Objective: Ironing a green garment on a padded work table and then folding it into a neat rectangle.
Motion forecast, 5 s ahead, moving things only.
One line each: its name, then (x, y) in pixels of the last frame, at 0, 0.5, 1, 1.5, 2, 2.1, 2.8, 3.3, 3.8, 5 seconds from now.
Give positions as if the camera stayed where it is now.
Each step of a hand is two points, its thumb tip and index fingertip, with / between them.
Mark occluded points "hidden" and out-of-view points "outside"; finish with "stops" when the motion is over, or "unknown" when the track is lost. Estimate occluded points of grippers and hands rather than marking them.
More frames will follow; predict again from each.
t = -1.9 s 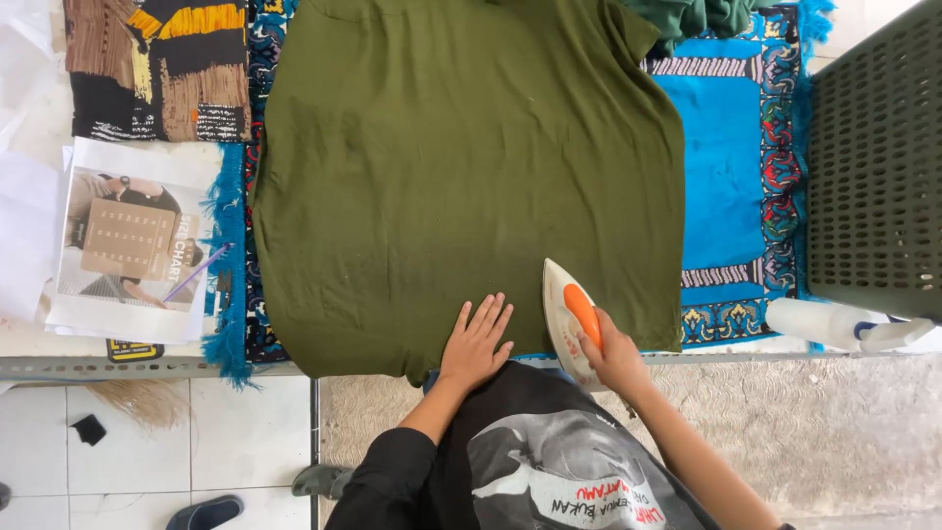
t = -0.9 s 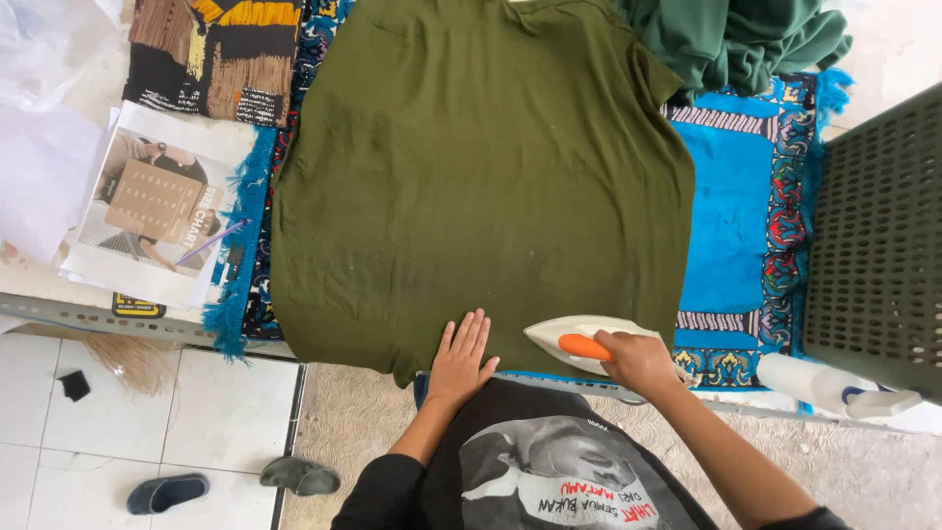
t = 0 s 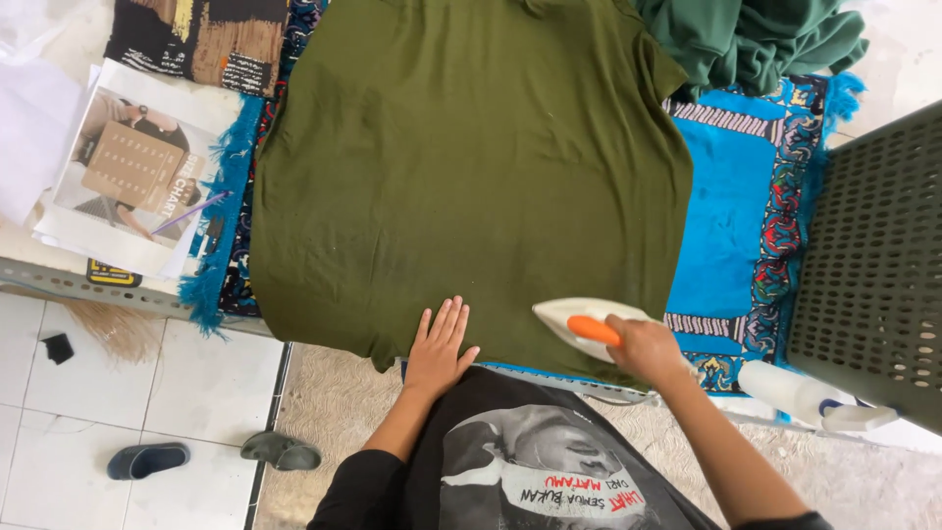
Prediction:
white iron with orange handle: (598, 330) (653, 230) (616, 331) (609, 234) (564, 321) (557, 328) (524, 237) (506, 270) (475, 239) (455, 307)
left hand: (478, 350)/(466, 307) (474, 349)/(464, 307) (509, 369)/(507, 328) (500, 373)/(500, 329) (481, 380)/(468, 337) (464, 372)/(447, 335) (419, 369)/(418, 345) (384, 313)/(358, 275) (387, 314)/(350, 276) (377, 314)/(350, 278)
right hand: (612, 345)/(609, 327) (666, 229)/(679, 221) (634, 350)/(626, 331) (624, 233)/(634, 221) (582, 336)/(571, 315) (572, 338)/(564, 320) (532, 241)/(536, 222) (527, 276)/(530, 258) (489, 249)/(489, 225) (470, 318)/(470, 301)

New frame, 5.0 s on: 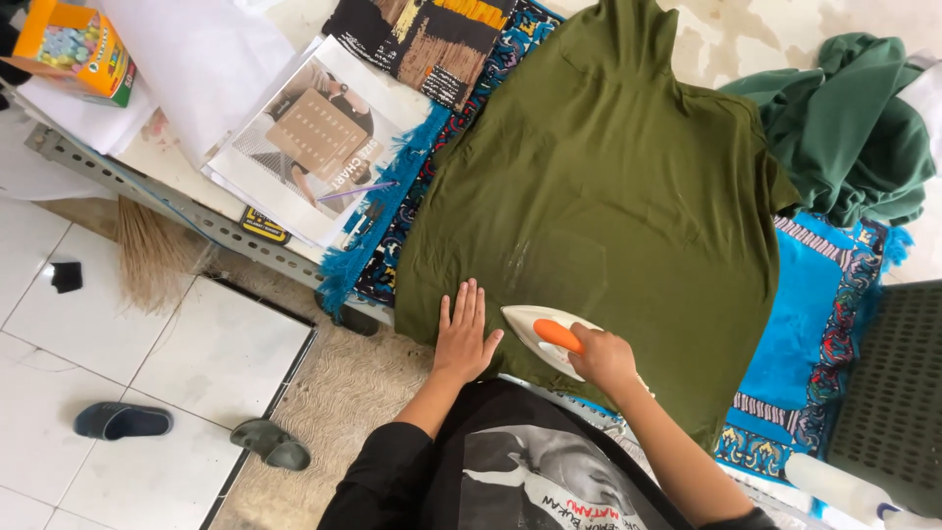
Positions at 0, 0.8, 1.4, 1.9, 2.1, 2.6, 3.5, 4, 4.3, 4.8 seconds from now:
white iron with orange handle: (559, 340) (619, 351) (604, 331) (593, 299) (570, 310) (565, 293) (557, 318) (559, 327) (572, 276) (581, 316)
left hand: (502, 330)/(482, 290) (501, 336)/(482, 291) (525, 341)/(531, 301) (525, 342)/(526, 298) (511, 330)/(508, 291) (501, 329)/(503, 292) stops
right hand: (573, 354)/(575, 338) (624, 360)/(629, 350) (608, 340)/(611, 327) (599, 303)/(601, 293) (573, 315)/(575, 307) (564, 298)/(573, 293) (553, 328)/(577, 311) (554, 334)/(578, 324) (566, 281)/(592, 272) (580, 321)/(604, 314)

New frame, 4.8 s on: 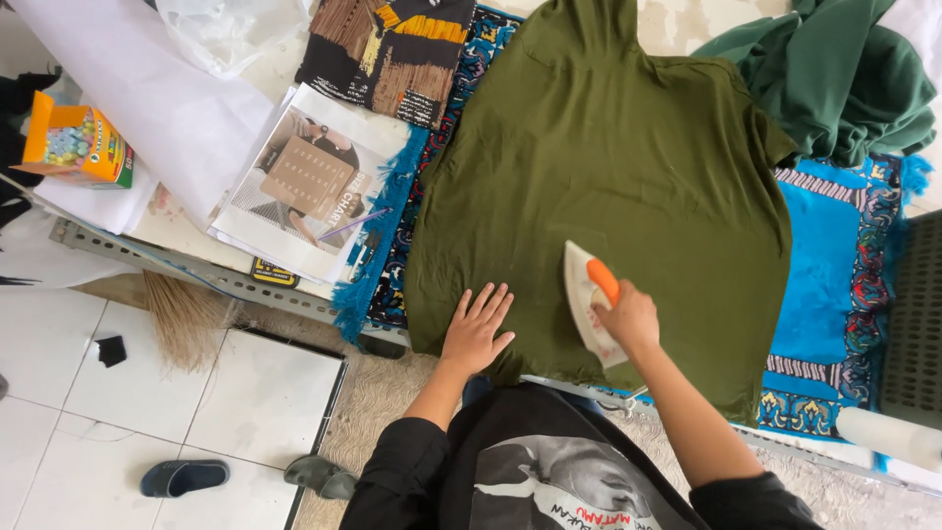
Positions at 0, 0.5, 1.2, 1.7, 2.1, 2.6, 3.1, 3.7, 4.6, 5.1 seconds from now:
white iron with orange handle: (595, 303) (582, 337) (596, 347) (544, 306) (548, 254) (539, 276) (575, 305) (555, 251) (521, 275) (509, 315)
left hand: (513, 333)/(513, 295) (514, 332)/(512, 295) (514, 332)/(511, 294) (496, 320)/(483, 285) (486, 325)/(473, 286) (488, 324)/(474, 288) (486, 325)/(474, 287) (471, 333)/(444, 300) (446, 347)/(425, 314) (457, 309)/(452, 271)
right hand: (594, 308)/(618, 298) (586, 353)/(600, 336) (603, 366)/(615, 346) (539, 294)/(546, 303) (546, 234)/(554, 248) (538, 261)/(547, 273) (571, 309)/(577, 304) (566, 253)/(551, 234) (537, 281)/(526, 265) (516, 328)/(516, 313)

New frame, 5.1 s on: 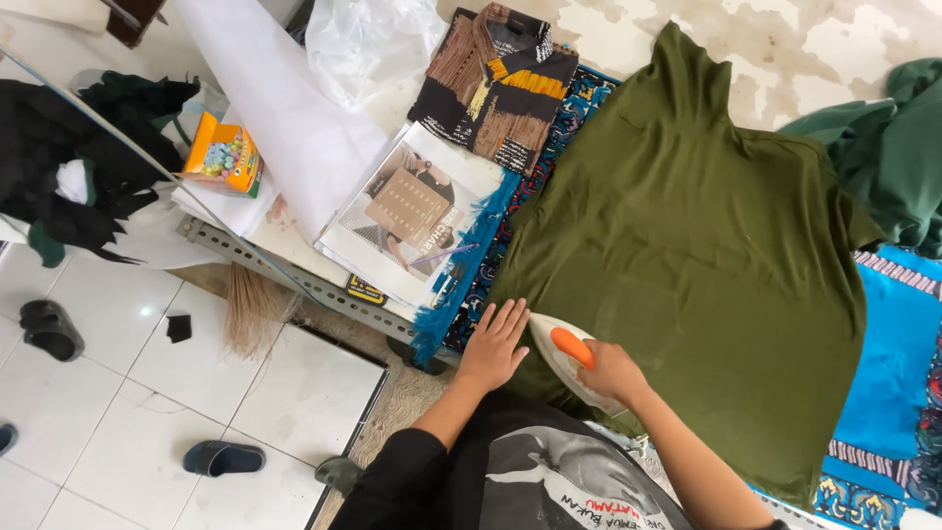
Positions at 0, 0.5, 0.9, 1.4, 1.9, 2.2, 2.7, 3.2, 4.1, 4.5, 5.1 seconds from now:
white iron with orange handle: (575, 359) (595, 313) (577, 292) (557, 305) (551, 322) (572, 296) (571, 286) (569, 288) (604, 343) (630, 320) (569, 353)
left hand: (530, 348)/(530, 311) (514, 339)/(521, 306) (502, 341)/(518, 312) (496, 341)/(505, 305) (495, 342)/(505, 307) (495, 341)/(504, 306) (495, 343)/(504, 308) (495, 342)/(505, 307) (496, 342)/(516, 316) (495, 343)/(514, 316) (494, 328)/(487, 298)
right hand: (581, 374)/(581, 358) (599, 296)/(604, 304) (589, 272)/(587, 286) (572, 287)/(571, 304) (562, 309)/(563, 326) (585, 279)/(585, 296) (586, 264)/(586, 282) (587, 265)/(585, 284) (608, 357)/(609, 351) (635, 325)/(646, 310) (580, 369)/(575, 359)

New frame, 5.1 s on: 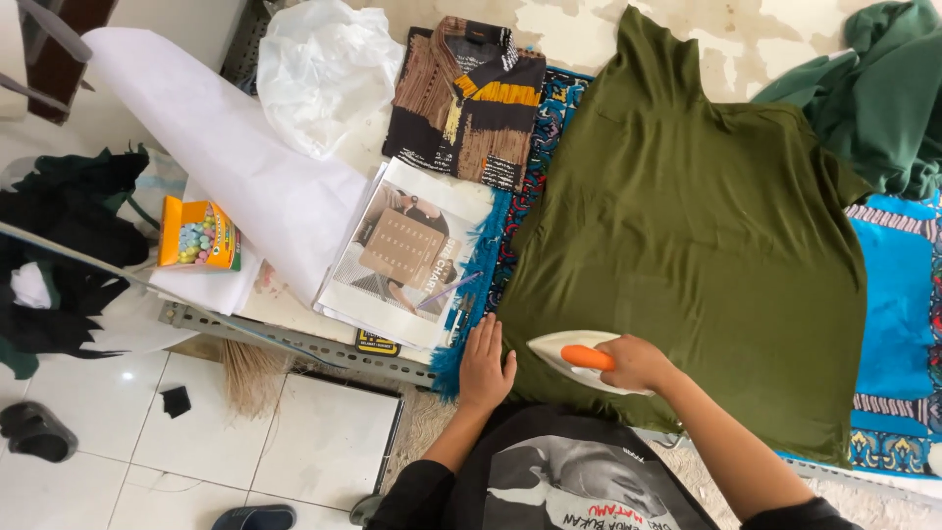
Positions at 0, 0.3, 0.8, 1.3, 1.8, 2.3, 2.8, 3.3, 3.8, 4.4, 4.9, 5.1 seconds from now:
white iron with orange handle: (592, 361) (564, 301) (555, 309) (560, 324) (560, 348) (564, 359) (560, 345) (554, 309) (549, 300) (545, 295) (546, 302) (547, 325)
left hand: (513, 352)/(499, 322) (509, 352)/(493, 336) (510, 365)/(500, 370) (504, 368)/(500, 370) stops
right hand: (606, 376)/(598, 365) (572, 309)/(573, 297) (571, 316)/(568, 306) (576, 330)/(570, 319) (577, 355)/(574, 349) (584, 371)/(580, 365) (577, 357)/(569, 344) (566, 319)/(561, 307) (558, 307)/(555, 294) (554, 303)/(555, 292) (553, 308)/(559, 299) (557, 333)/(559, 324)

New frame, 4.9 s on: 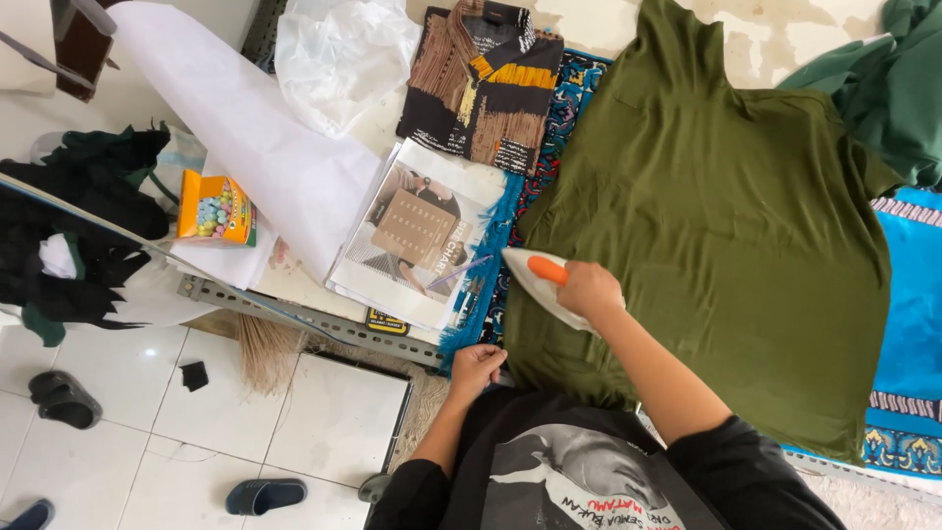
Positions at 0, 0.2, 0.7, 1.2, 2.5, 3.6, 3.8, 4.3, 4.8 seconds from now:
white iron with orange handle: (553, 286) (553, 308) (567, 304) (586, 302) outside outside stops
olive green shirt: (702, 240) (702, 240) (702, 240) (702, 240) (715, 254) (717, 263) (710, 251) (711, 247) (702, 285)
left hand: (505, 353)/(505, 353) (504, 352)/(504, 352) (505, 353)/(505, 354) (505, 353)/(505, 355) (539, 369)/(499, 372) (548, 381)/(534, 374) (547, 377)/(536, 371) (515, 353)/(491, 351) (504, 367)/(506, 378)
right hand: (560, 292)/(566, 284) (564, 318)/(566, 309) (577, 315)/(579, 304) (594, 315)/(598, 303) (912, 444)/(924, 451) (826, 425)/(844, 428) (809, 412)/(830, 419) (862, 404)/(867, 412) (881, 429)/(867, 434)

